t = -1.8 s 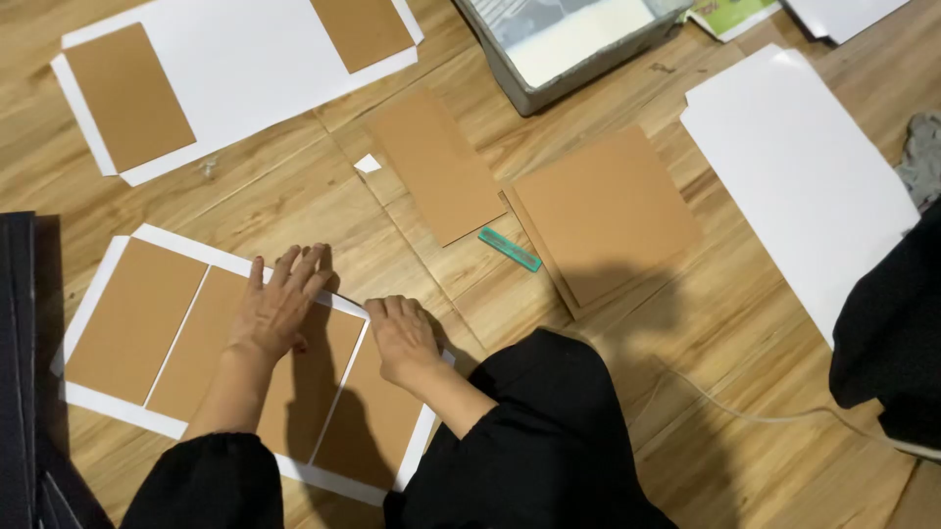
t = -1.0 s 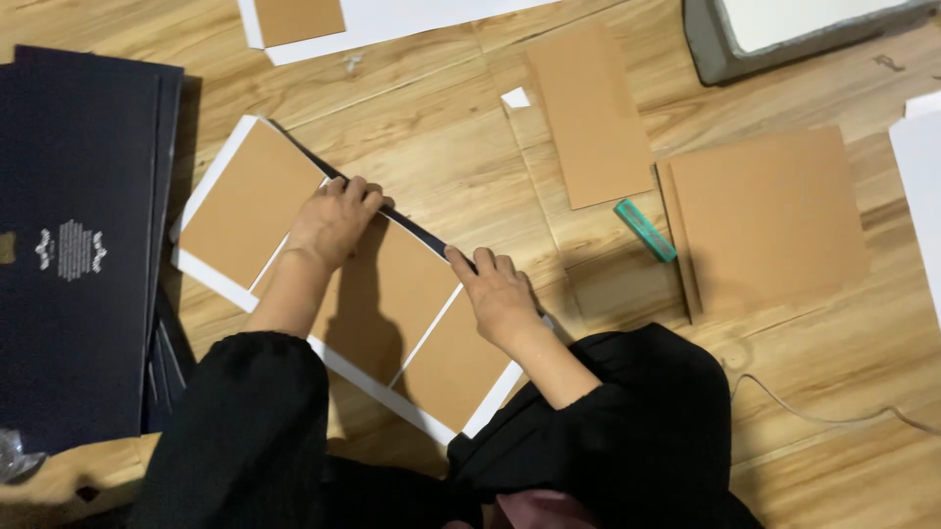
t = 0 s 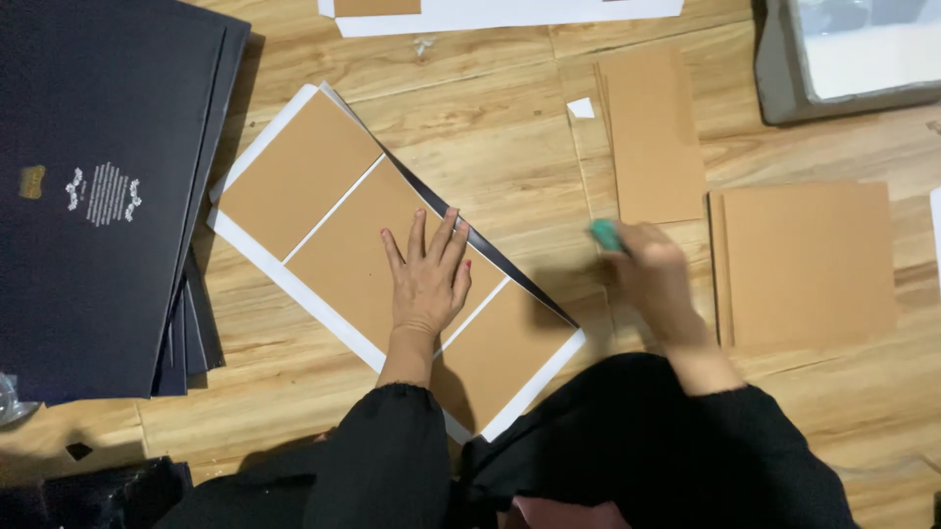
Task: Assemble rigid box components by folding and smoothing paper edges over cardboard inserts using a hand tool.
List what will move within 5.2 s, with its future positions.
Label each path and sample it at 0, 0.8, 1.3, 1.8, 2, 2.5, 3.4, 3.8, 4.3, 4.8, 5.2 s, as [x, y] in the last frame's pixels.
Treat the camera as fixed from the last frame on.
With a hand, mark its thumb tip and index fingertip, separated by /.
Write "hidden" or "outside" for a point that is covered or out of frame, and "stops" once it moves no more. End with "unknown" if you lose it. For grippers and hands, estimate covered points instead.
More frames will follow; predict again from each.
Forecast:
green smoothing tool: [612, 240] [541, 314] [525, 302] [427, 193] [431, 209] [403, 190] [342, 116] [358, 108] [147, 191] [288, 103] [327, 104]
left hand: [466, 263]/[467, 225] [451, 260]/[462, 232] [448, 260]/[458, 230] [451, 266]/[457, 245] [452, 265]/[458, 245] [457, 262]/[458, 245] [457, 271]/[459, 247] [464, 271]/[460, 239] [462, 263]/[465, 238] [449, 266]/[453, 229] [461, 273]/[458, 244]
right hand: [596, 253]/[611, 227] [538, 319]/[537, 305] [536, 310]/[522, 296] [429, 210]/[433, 191] [438, 220]/[437, 201] [407, 203]/[410, 186] [354, 138]/[355, 118] [361, 123]/[365, 105] [52, 124]/[63, 128] [301, 120]/[291, 93] [337, 122]/[332, 102]

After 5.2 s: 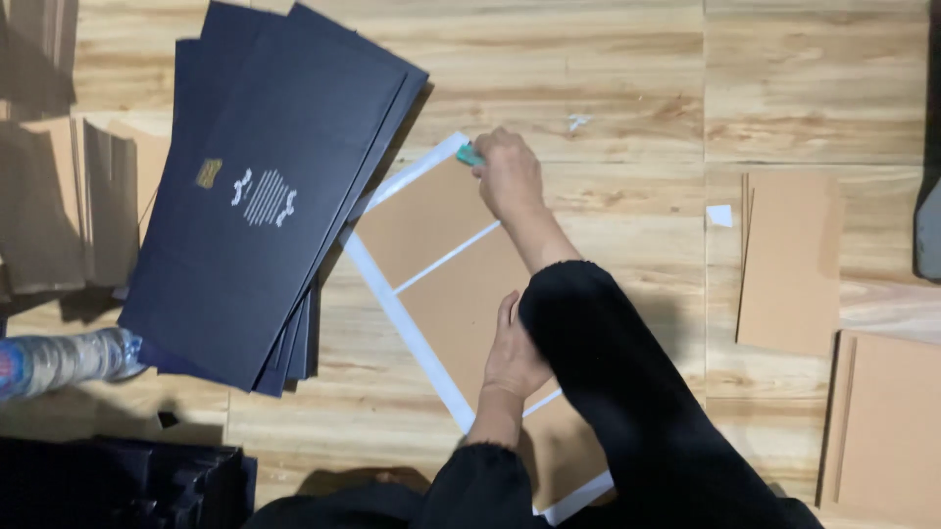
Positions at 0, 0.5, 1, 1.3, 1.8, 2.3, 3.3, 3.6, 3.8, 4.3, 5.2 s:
cardboard box cover wrapped in navy paper: [482, 323] [497, 322] [498, 325] [499, 323] [500, 317] [506, 317] [494, 326] [504, 328] [494, 331] [631, 358] [551, 306]
green smoothing tool: [472, 156] [499, 204] [576, 213] [579, 213] [561, 285] [546, 214] [646, 395] [729, 386] [748, 413] stops
left hand: [556, 343]/[559, 313] [558, 330]/[564, 309] [553, 326]/[557, 307] [545, 317]/[556, 280] [544, 314]/[546, 270] [559, 331]/[535, 271] [561, 351]/[564, 278] [542, 388]/[597, 313] [541, 375]/[592, 306] [624, 371]/[618, 335] [548, 334]/[637, 283]
right hand: [475, 173]/[477, 155] [503, 217]/[501, 197] [556, 231]/[580, 193] [579, 227]/[584, 201] [558, 291]/[558, 273] [544, 225]/[547, 205] [644, 410]/[657, 390] [734, 415]/[756, 380] [820, 403]/[888, 381] [869, 421]/[925, 391] [637, 430]/[661, 387]

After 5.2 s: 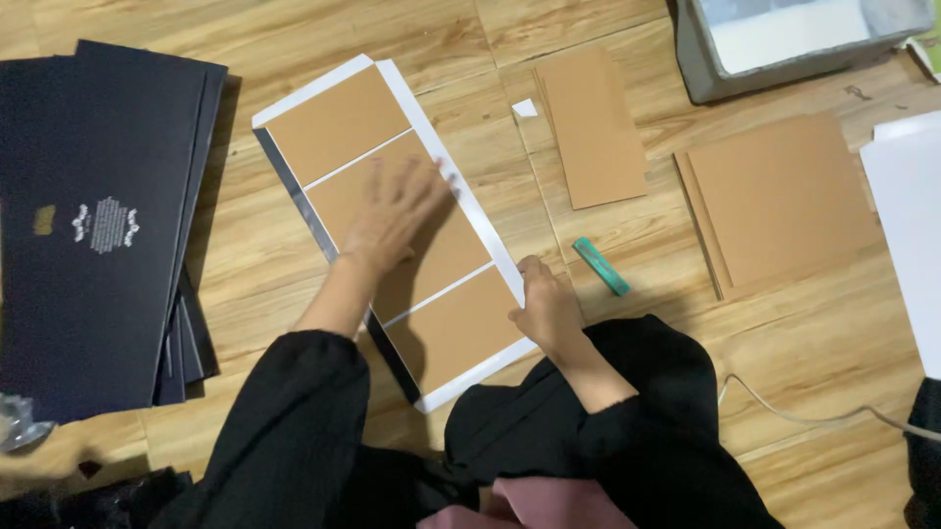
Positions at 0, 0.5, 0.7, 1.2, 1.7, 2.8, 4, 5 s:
green smoothing tool: [600, 266] [600, 266] [562, 254] [470, 224] [518, 355] [391, 136] [402, 177] [515, 334]
left hand: [407, 259]/[451, 183] [413, 250]/[463, 200] [414, 232]/[457, 204] [401, 237]/[447, 209] [400, 262]/[441, 228] [403, 260]/[441, 231] [414, 250]/[444, 236] [402, 306]/[380, 260]
right hand: [515, 316]/[522, 271] [508, 317]/[485, 269] [557, 268]/[563, 246] [482, 238]/[478, 219] [535, 348]/[527, 345] [405, 154]/[396, 131] [410, 188]/[404, 174] [534, 336]/[522, 325]

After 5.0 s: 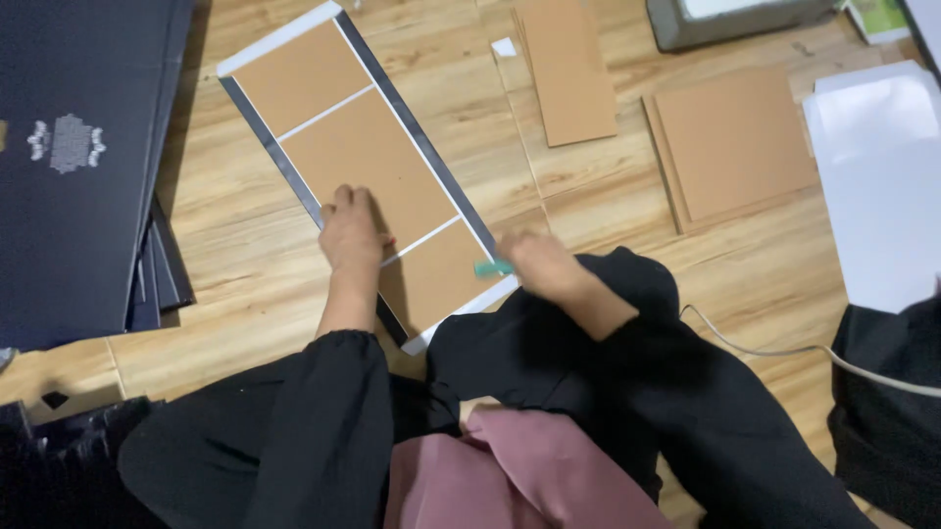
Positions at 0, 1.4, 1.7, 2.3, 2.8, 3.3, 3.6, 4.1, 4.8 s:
cardboard box cover wrapped in navy paper: [370, 179] [324, 227] [339, 236] [334, 239] [335, 241] [334, 243] [336, 240] [335, 236] [332, 243]
green smoothing tool: [496, 269] [590, 227] [590, 227] [582, 210] [448, 122] [489, 213] [503, 233] [432, 116] [573, 203]
left hand: [385, 242]/[364, 195] [264, 201]/[261, 166] [437, 212]/[481, 146] [442, 200]/[478, 177] [439, 212]/[473, 184] [435, 208]/[465, 186] [430, 211]/[463, 185] [437, 204]/[457, 181] [471, 209]/[486, 197]
right hand: [514, 267]/[503, 257] [490, 227]/[501, 185] [485, 235]/[493, 188] [581, 223]/[593, 214] [459, 130]/[459, 122] [494, 222]/[500, 215] [503, 236]/[507, 223] [440, 132]/[449, 123] [573, 208]/[586, 190]

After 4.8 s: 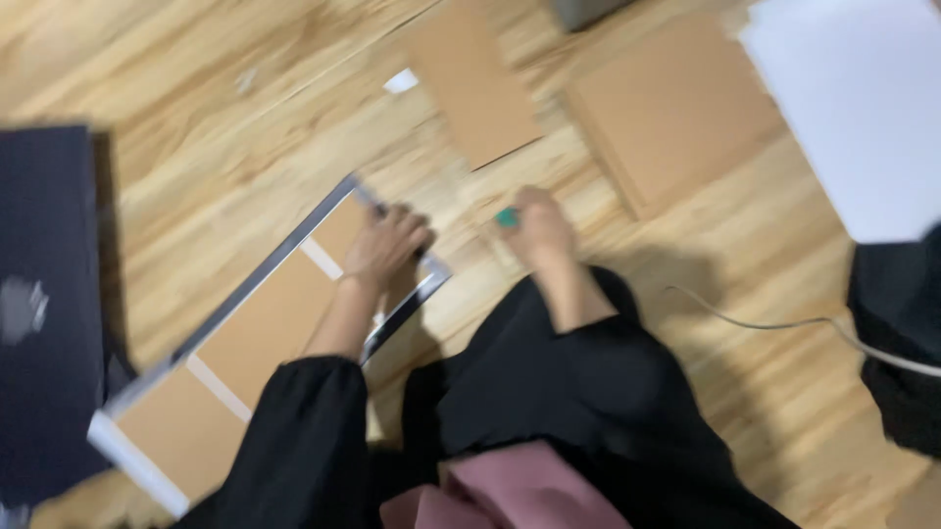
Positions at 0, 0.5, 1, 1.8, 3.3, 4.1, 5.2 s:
cardboard box cover wrapped in navy paper: [272, 331] [223, 296] [166, 273] [264, 311] [274, 313] [278, 307] [21, 304]
green smoothing tool: [509, 219] [531, 237] [531, 237] [531, 237] [435, 275] [404, 239] [493, 181]
left hand: [410, 252]/[421, 236] [253, 221]/[232, 186] [88, 357]/[46, 379] [403, 304]/[401, 203] [380, 288]/[375, 223] [374, 261]/[366, 217] unknown
right hand: [504, 228]/[514, 205] [496, 165]/[475, 183] [506, 153]/[443, 184] [415, 267]/[400, 226] [451, 285]/[442, 272] [413, 248]/[411, 231] [494, 191]/[500, 165]

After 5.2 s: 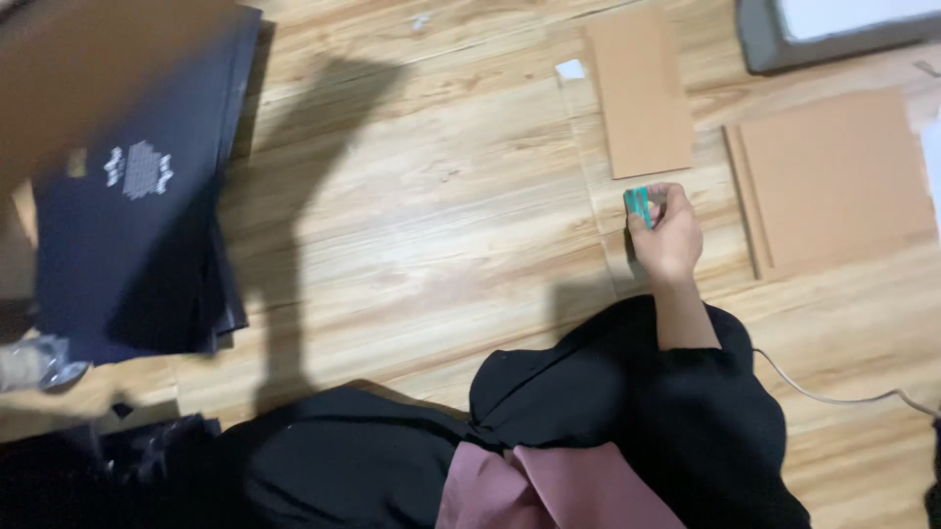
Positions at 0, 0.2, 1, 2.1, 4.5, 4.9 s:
cardboard box cover wrapped in navy paper: [164, 184] [113, 166] [136, 205] [136, 205] hidden hidden
right hand: [635, 218]/[651, 194] [644, 219]/[664, 201] [454, 349]/[468, 284] [493, 393]/[511, 374] outside outside

